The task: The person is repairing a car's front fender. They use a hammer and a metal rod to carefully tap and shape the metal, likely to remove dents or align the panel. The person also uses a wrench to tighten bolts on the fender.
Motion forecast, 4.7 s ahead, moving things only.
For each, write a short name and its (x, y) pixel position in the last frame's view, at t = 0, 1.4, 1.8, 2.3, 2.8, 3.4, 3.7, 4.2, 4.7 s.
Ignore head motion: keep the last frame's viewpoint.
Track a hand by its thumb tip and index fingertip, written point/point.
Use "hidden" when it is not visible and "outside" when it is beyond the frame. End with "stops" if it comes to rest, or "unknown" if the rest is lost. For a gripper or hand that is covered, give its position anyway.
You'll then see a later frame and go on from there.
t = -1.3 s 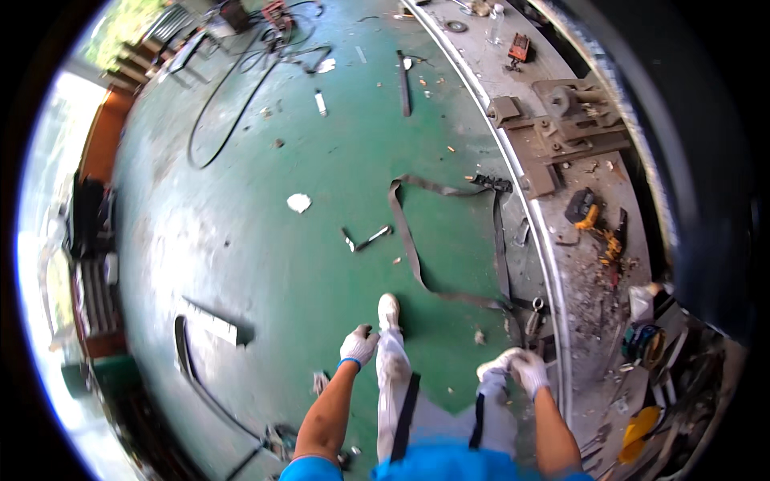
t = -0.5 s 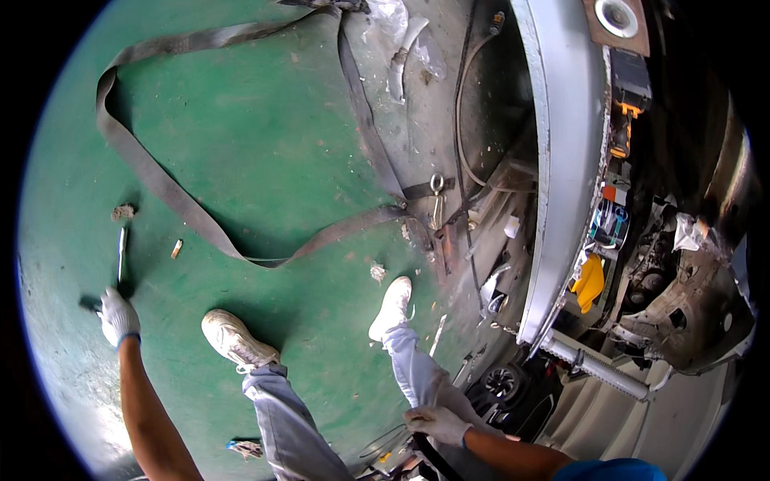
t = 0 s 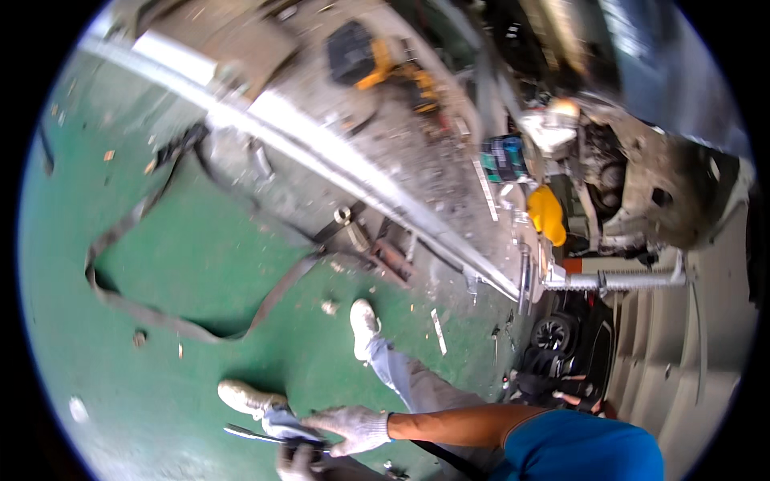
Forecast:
L-shaped ratchet wrench with socket: (277, 440) (540, 245) stops
long chrome box wrench: hidden (446, 175) (449, 167) (552, 315) (653, 247) (679, 140) (666, 122) (670, 128) (704, 136)
left hand: (304, 444)/(304, 435) (399, 433)/(382, 426) outside (530, 349)/(530, 312) (648, 258)/(634, 244) (676, 155)/(694, 125) (670, 141)/(690, 110) (668, 144)/(685, 110) (678, 146)/(685, 109)
right hand: (337, 447)/(308, 420) (473, 226)/(469, 225) (451, 190)/(447, 185) (544, 307)/(528, 305) (630, 265)/(620, 253) (658, 159)/(649, 146) (638, 136)/(630, 123) (645, 136)/(643, 123) (711, 153)/(707, 141)

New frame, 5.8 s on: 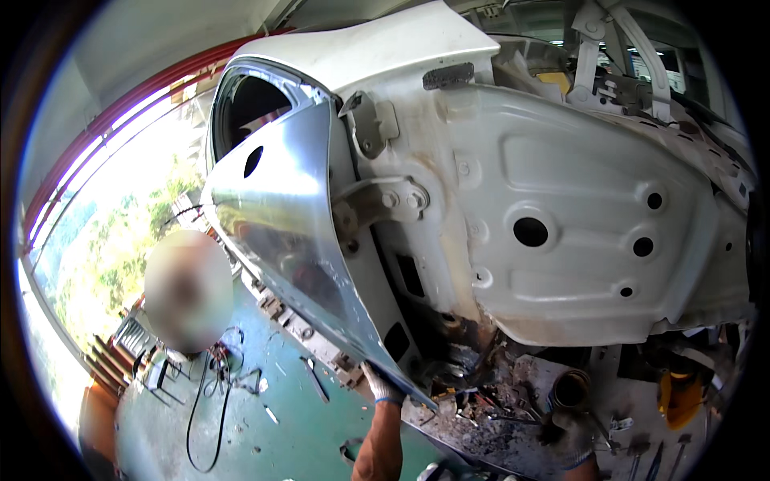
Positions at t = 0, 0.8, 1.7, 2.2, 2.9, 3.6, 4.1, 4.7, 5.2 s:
long chrome box wrench: hidden (456, 388) (455, 386) (455, 386) hidden hidden (451, 394) (450, 394) (464, 365)
gray car door: (289, 228) (301, 249) (302, 246) (302, 254) (365, 255) (406, 275) (320, 277) stops
left hand: (362, 361)/(379, 349) (428, 387)/(425, 369) (408, 375)/(420, 365) (405, 373)/(419, 366) (401, 374)/(421, 363) (400, 383)/(419, 374) (409, 382)/(422, 372) stops
right hand: (561, 413)/(550, 418) (457, 402)/(460, 398) (482, 390)/(491, 392) (460, 400)/(465, 401) (485, 385)/(493, 383) (484, 421)/(484, 413) (448, 409)/(450, 408) (445, 405)/(448, 400) (461, 371)/(473, 363)

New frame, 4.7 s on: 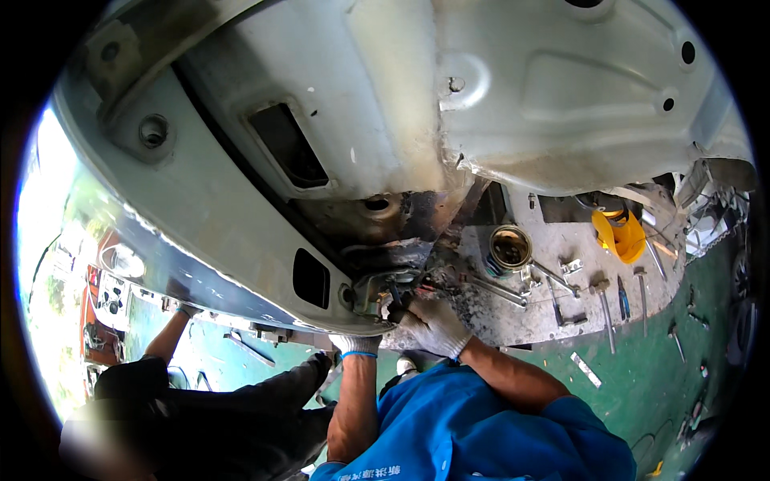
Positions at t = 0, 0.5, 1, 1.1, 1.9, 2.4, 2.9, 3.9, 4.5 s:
long chrome box wrench: (398, 303) (422, 265) (436, 284) (477, 273) (391, 302) (404, 273) (487, 262) (394, 301) (388, 277)
gray car door: (186, 234) (181, 233) (162, 230) (163, 237) (151, 242) (158, 231) (155, 251) (151, 247) (158, 230)
left hand: (332, 305)/(343, 285) (335, 304)/(345, 284) (373, 311)/(351, 291) (373, 312)/(352, 295) (340, 302)/(350, 288) (325, 306)/(340, 288) (359, 308)/(354, 295) (347, 303)/(350, 288) (327, 303)/(349, 285)
right hand: (400, 317)/(399, 310) (422, 275)/(432, 258) (460, 283)/(465, 268) (528, 284)/(525, 270) (396, 320)/(399, 314) (419, 281)/(433, 271) (539, 285)/(537, 267) (409, 321)/(416, 318) (387, 290)/(408, 277)

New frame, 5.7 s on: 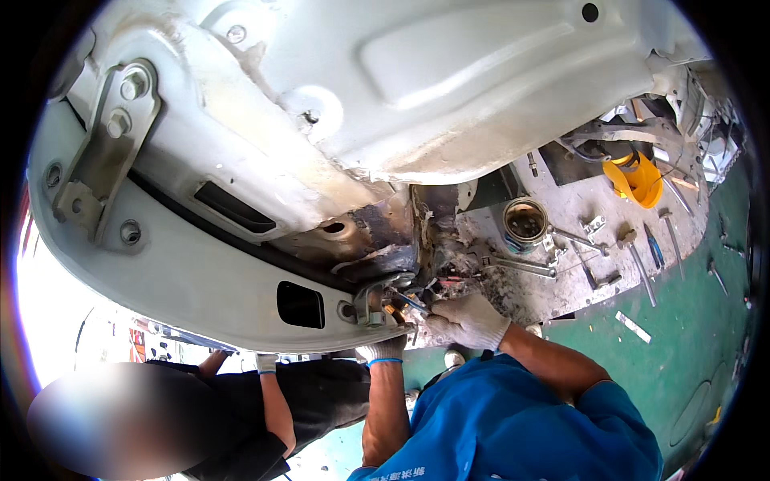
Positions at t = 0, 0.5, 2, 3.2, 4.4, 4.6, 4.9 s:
long chrome box wrench: (411, 302) (422, 292) (403, 308) (480, 249) (436, 273) (428, 278) (431, 315)
gray car door: (180, 283) (186, 288) (178, 290) (198, 280) (185, 275) (189, 278) (179, 295)
left hand: (356, 311)/(369, 294) (372, 310)/(367, 297) (359, 311)/(371, 292) (369, 312)/(370, 291) (354, 313)/(367, 293) (396, 307)/(385, 296) (388, 311)/(381, 300)
right hand: (428, 323)/(434, 317) (450, 304)/(458, 296) (420, 327)/(427, 321) (525, 273)/(523, 263) (350, 294)/(363, 275) (462, 266)/(463, 247) (465, 329)/(463, 320)

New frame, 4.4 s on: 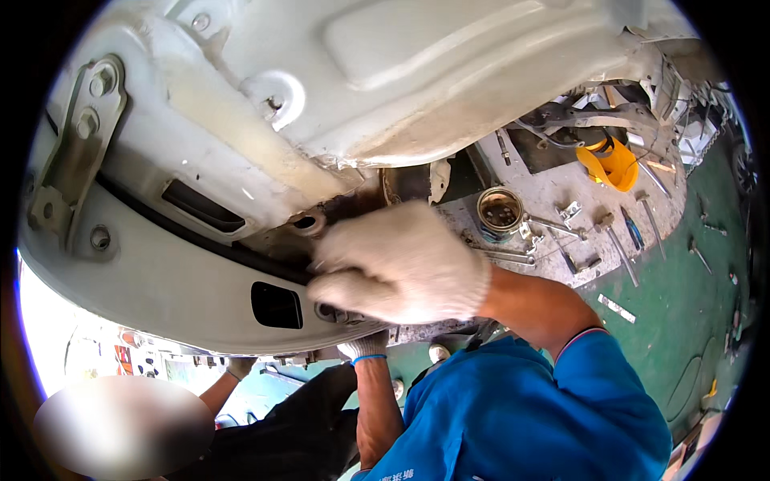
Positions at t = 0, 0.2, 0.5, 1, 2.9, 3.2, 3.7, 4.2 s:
long chrome box wrench: (412, 265) (403, 271) (411, 309) (387, 299) (404, 278) (288, 284) (422, 307) (398, 297)
gray car door: (162, 289) (166, 291) (159, 310) (158, 303) (161, 307) (157, 290) (160, 307) (157, 307)
left hand: (334, 314)/(346, 293) (376, 305)/(364, 295) (368, 310)/(359, 299) (363, 311)/(355, 295) (341, 312)/(343, 294) (332, 313)/(350, 292) (380, 316)/(362, 304) (379, 311)/(362, 300)
right hand: (325, 293)/(337, 272) (438, 255)/(438, 237) (447, 322)/(444, 313) (405, 315)/(406, 312) (422, 283)/(425, 267) (296, 301)/(323, 283) (458, 306)/(460, 299) (426, 309)/(424, 300)

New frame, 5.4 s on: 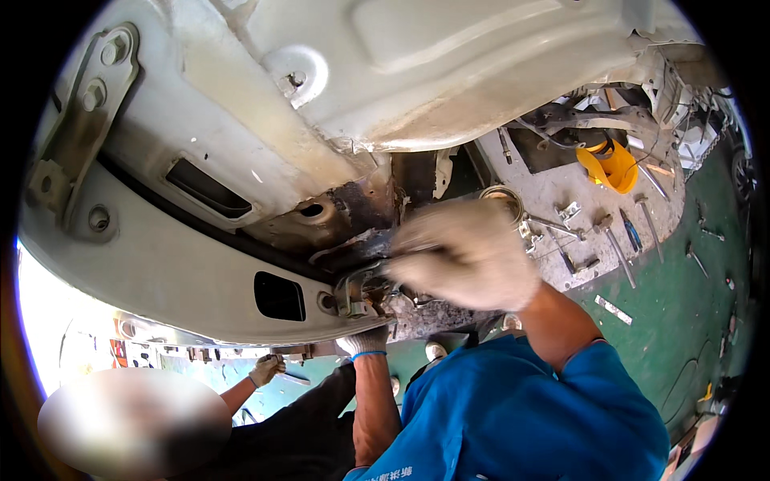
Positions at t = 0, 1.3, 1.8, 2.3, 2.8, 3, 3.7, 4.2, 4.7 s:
long chrome box wrench: (383, 263) (380, 295) (416, 270) (366, 274) (445, 301) (411, 301) (409, 269) (359, 276) (409, 296)
gray car door: (162, 277) (152, 291) (159, 293) (160, 280) (157, 309) (150, 304) (154, 303) (153, 291) (143, 301)
left hand: (339, 307)/(349, 289) (335, 307)/(350, 283) (338, 302)/(349, 284) (335, 302)/(350, 281) (345, 303)/(355, 289) (362, 302)/(359, 285) (366, 299)/(357, 286) (335, 309)/(350, 287) (352, 299)/(355, 286)
right hand: (409, 260)/(420, 245) (393, 312)/(399, 308) (438, 277)/(443, 264) (355, 291)/(372, 274) (477, 307)/(470, 300) (438, 315)/(436, 308) (428, 273)/(434, 259) (365, 288)/(387, 269) (436, 312)/(438, 306)

